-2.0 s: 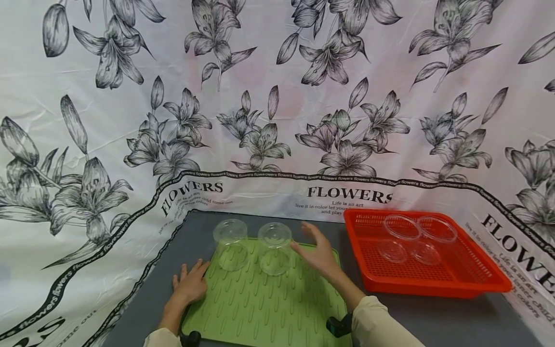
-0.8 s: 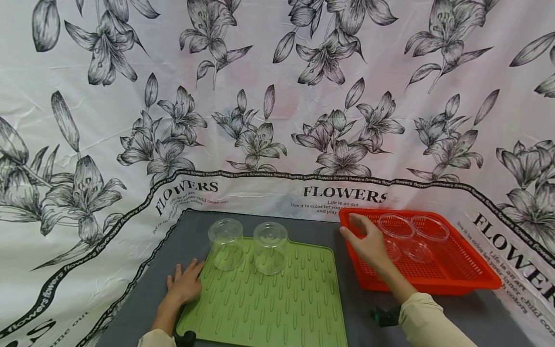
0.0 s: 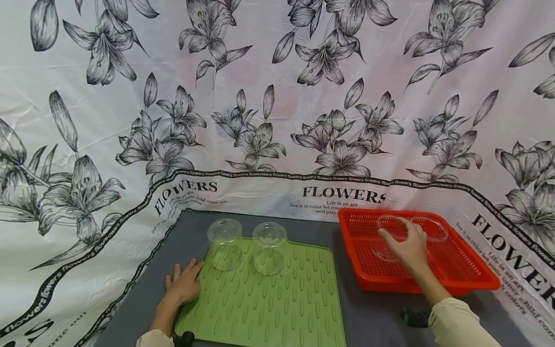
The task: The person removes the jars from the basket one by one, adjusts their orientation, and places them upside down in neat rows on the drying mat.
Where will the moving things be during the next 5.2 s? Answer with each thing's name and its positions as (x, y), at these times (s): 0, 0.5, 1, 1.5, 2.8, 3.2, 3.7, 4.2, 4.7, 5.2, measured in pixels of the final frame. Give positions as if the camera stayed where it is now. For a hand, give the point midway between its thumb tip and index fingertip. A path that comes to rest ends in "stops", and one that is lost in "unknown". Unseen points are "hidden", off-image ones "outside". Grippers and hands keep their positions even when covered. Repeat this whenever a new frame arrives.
clear plastic jar: (390, 238) (390, 238) (390, 238) (390, 238) (390, 238) (388, 240) (387, 238) (384, 233) (382, 230) (382, 229)
right hand: (391, 222) (402, 224) (405, 223) (403, 225) (400, 227) (398, 228) (397, 225) (393, 218) stops

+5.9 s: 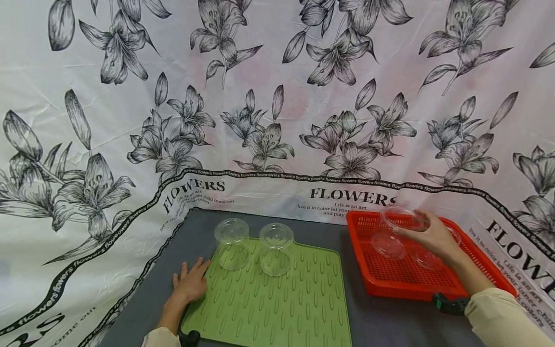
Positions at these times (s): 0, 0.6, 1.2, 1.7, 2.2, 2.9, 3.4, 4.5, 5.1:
clear plastic jar: (396, 231) (393, 233) (389, 234) (381, 235) (371, 237) (357, 244) (349, 249) (335, 256) (326, 259)
right hand: (408, 218) (404, 218) (399, 217) (391, 219) (381, 220) (366, 229) (358, 234) (341, 241) (332, 248)

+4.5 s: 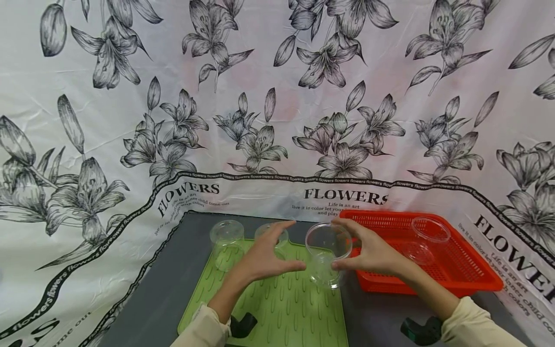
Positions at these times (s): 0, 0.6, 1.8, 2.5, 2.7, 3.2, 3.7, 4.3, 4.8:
clear plastic jar: (328, 255) (319, 258) (314, 258) (316, 260) (317, 260) (318, 262) (318, 262) (319, 263) (320, 267)
left hand: (306, 241) (316, 248) (312, 248) (309, 246) (310, 246) (311, 248) (311, 249) (307, 245) (318, 251)
right hand: (333, 240) (325, 247) (329, 251) (332, 251) (332, 252) (332, 254) (331, 255) (331, 258) (329, 262)

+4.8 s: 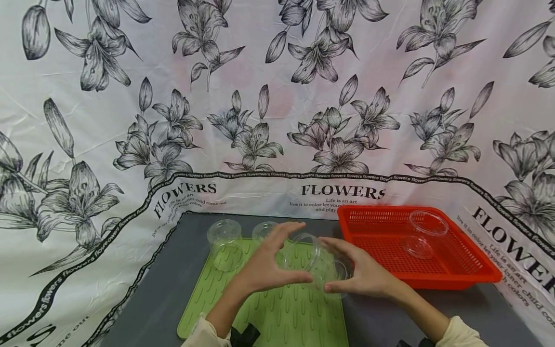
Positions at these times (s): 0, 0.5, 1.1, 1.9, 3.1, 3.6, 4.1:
clear plastic jar: (316, 264) (317, 266) (319, 267) (316, 265) (307, 250) stops
left hand: (313, 248) (322, 256) (324, 261) (317, 259) (291, 243) stops
right hand: (325, 259) (324, 263) (325, 264) (326, 259) (335, 252) (336, 246) (337, 246)

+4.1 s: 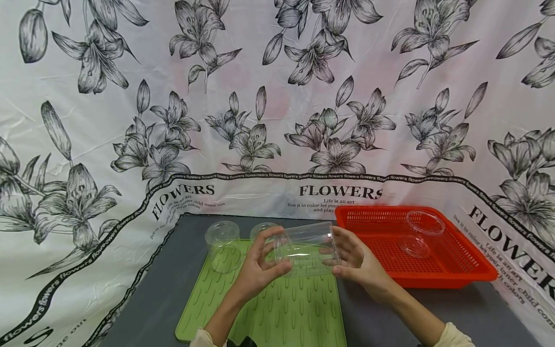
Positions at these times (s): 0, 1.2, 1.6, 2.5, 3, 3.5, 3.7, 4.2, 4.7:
clear plastic jar: (306, 249) (313, 262) (313, 262) (311, 260) (309, 259) (315, 252) (317, 251) (316, 250) (312, 249)
left hand: (290, 245) (313, 259) (311, 259) (306, 256) (301, 254) (258, 236) (240, 233) (209, 238) (208, 258)
right hand: (335, 245) (323, 257) (324, 255) (322, 251) (320, 250) (326, 243) (327, 242) (325, 240) (321, 238)

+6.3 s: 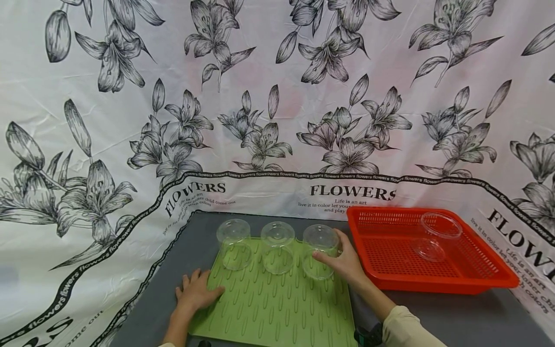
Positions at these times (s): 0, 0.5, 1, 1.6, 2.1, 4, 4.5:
right hand: (328, 239) (328, 240) (329, 240) (335, 229) (353, 219) (422, 215) (445, 219)

